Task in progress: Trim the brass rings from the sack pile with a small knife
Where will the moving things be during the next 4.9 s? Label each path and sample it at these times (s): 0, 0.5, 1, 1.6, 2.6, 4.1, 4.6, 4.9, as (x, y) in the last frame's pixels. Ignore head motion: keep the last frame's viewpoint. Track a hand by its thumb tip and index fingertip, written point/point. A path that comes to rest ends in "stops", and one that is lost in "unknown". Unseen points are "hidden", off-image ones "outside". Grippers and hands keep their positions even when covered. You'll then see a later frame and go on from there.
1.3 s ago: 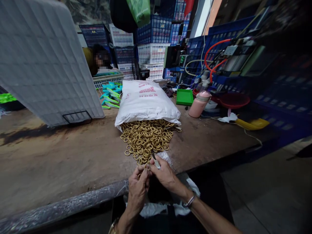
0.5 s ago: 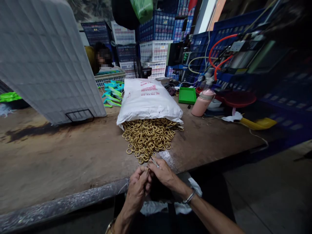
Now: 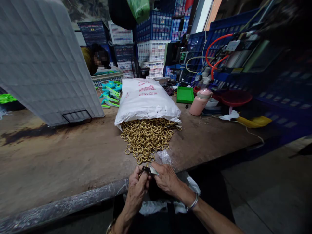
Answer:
small knife with white-wrapped handle: (151, 170) (156, 154) (147, 150) (157, 152) (156, 158) (149, 145) (154, 142) (162, 143)
handful of brass rings: hidden (142, 188) (139, 185) hidden hidden (138, 179) (138, 175) (140, 169)
brass ring: hidden hidden hidden (147, 159) (148, 164) (140, 168) hidden hidden
left hand: (148, 168)/(147, 172) (145, 171)/(147, 176) (140, 171)/(143, 173) (147, 161)/(145, 154) (149, 165)/(150, 172) (140, 165)/(143, 166) (139, 162)/(140, 165) (143, 155)/(143, 158)
right hand: (157, 176)/(152, 174) (158, 157)/(156, 157) (150, 154)/(147, 151) (151, 158)/(151, 159) (150, 159)/(151, 164) (151, 148)/(148, 145) (152, 144)/(151, 146) (156, 144)/(156, 147)

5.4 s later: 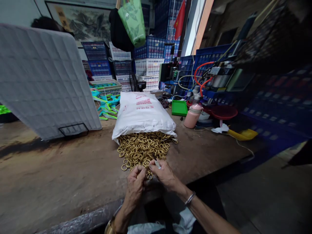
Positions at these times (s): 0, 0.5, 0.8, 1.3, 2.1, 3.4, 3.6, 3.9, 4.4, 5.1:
small knife with white-wrapped handle: (157, 163) (155, 162) (155, 166) (154, 168) (155, 164) (148, 168) (148, 168) (147, 169) (144, 176) (157, 166)
brass ring: (148, 169) (147, 172) (147, 173) (145, 174) (141, 175) hidden hidden hidden hidden hidden
brass ring: hidden hidden hidden hidden hidden (140, 173) (141, 174) (141, 175) (139, 174) (138, 182)
left hand: (146, 168)/(145, 174) (146, 172)/(146, 174) (147, 174)/(148, 175) (143, 174)/(144, 182) (142, 176)/(142, 180) (139, 171)/(140, 176) (141, 173)/(141, 177) (140, 174)/(141, 179) (139, 172)/(140, 176) (136, 176)/(139, 181)
right hand: (150, 166)/(151, 170) (148, 164)/(149, 172) (147, 167)/(150, 173) (148, 166)/(151, 174) (158, 168)/(155, 167) (142, 168)/(144, 173) (141, 167)/(144, 173) (141, 169)/(145, 175) (149, 179)/(145, 179) (157, 167)/(156, 168)

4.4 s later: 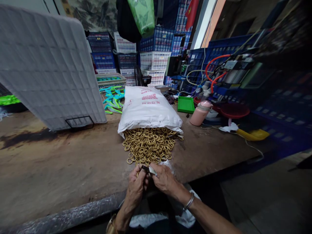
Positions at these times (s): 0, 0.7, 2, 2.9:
small knife with white-wrapped handle: (150, 170) (163, 162) (157, 160) (157, 164)
brass ring: (145, 168) (144, 175) hidden hidden
left hand: (146, 166)/(146, 170) (143, 170)/(146, 175) (149, 173)/(150, 171) (148, 171)/(148, 177)
right hand: (155, 174)/(150, 173) (162, 162)/(161, 163) (151, 169)/(153, 171) (151, 165)/(153, 172)

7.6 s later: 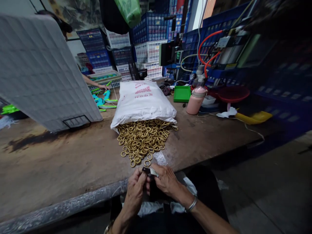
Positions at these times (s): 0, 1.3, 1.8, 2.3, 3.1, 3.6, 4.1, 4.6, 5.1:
small knife with white-wrapped handle: (151, 172) (148, 160) (150, 165) (149, 164) (146, 171) (146, 172) (150, 154) (148, 164) (148, 162)
brass ring: (146, 172) (142, 171) hidden hidden hidden hidden (135, 191) hidden hidden
brass ring: hidden hidden (144, 168) (144, 169) (140, 169) (140, 173) (137, 177) hidden hidden
left hand: (147, 170)/(148, 176) (142, 169)/(142, 170) unknown
right hand: (158, 177)/(152, 174) (151, 164)/(150, 161) (148, 165)/(148, 168) (145, 165)/(148, 171) (153, 176)/(147, 174) (154, 175)/(149, 171) (153, 157)/(153, 154) (150, 167)/(148, 164) (143, 165)/(145, 174)

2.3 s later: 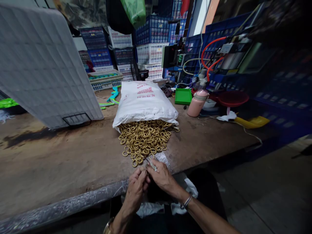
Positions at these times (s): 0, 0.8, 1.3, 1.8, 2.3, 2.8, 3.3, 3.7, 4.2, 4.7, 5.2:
small knife with white-wrapped handle: (152, 164) (148, 171) (148, 172) (151, 154) (150, 164) (151, 162) (149, 164) (151, 165) (147, 169) (145, 170) (146, 167)
brass ring: (146, 169) (143, 169) (143, 172) (141, 177) hidden hidden hidden hidden hidden hidden hidden
brass ring: hidden hidden hidden hidden (145, 169) (143, 170) (142, 171) (144, 168) (141, 168) (139, 169) (139, 172)
left hand: (146, 169)/(148, 177) (143, 170)/(144, 173) (145, 172)/(145, 176) (141, 172)/(143, 172) (142, 168)/(144, 170) (142, 170)/(145, 173) (140, 170)/(143, 178) (141, 168)/(143, 172) (141, 169)/(143, 171) (141, 168)/(142, 172) (141, 173)/(142, 180)
right hand: (148, 165)/(150, 171) (155, 176)/(149, 174) (156, 175)/(151, 171) (155, 158)/(155, 154) (152, 167)/(150, 164) (145, 165)/(148, 174) (144, 165)/(145, 171) (148, 166)/(149, 171) (151, 174)/(147, 173) (151, 177)/(146, 173) (152, 171)/(148, 170)

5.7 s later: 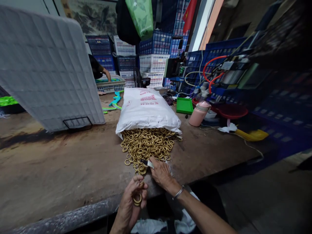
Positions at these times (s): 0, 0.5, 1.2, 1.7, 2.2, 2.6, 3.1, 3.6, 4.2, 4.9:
small knife with white-wrapped handle: (148, 163) (153, 173) (154, 171) (153, 174) (148, 178) (152, 171) (157, 161) (152, 172) (155, 170) (151, 178)
left hand: (139, 180)/(142, 180) (143, 174)/(143, 174) (146, 177)/(147, 186) (144, 176)/(144, 182) (144, 175)/(144, 180) (145, 179)/(144, 185) (143, 178)/(145, 176) (145, 172)/(146, 174) (146, 175)/(147, 181) (146, 175)/(146, 180)
right hand: (154, 168)/(150, 164) (148, 172)/(149, 178) (148, 174)/(149, 177) (151, 176)/(150, 180) (153, 184)/(147, 181) (157, 177)/(153, 173) (161, 164)/(159, 161) (154, 174)/(150, 172) (149, 171)/(150, 177) (154, 181)/(151, 181)

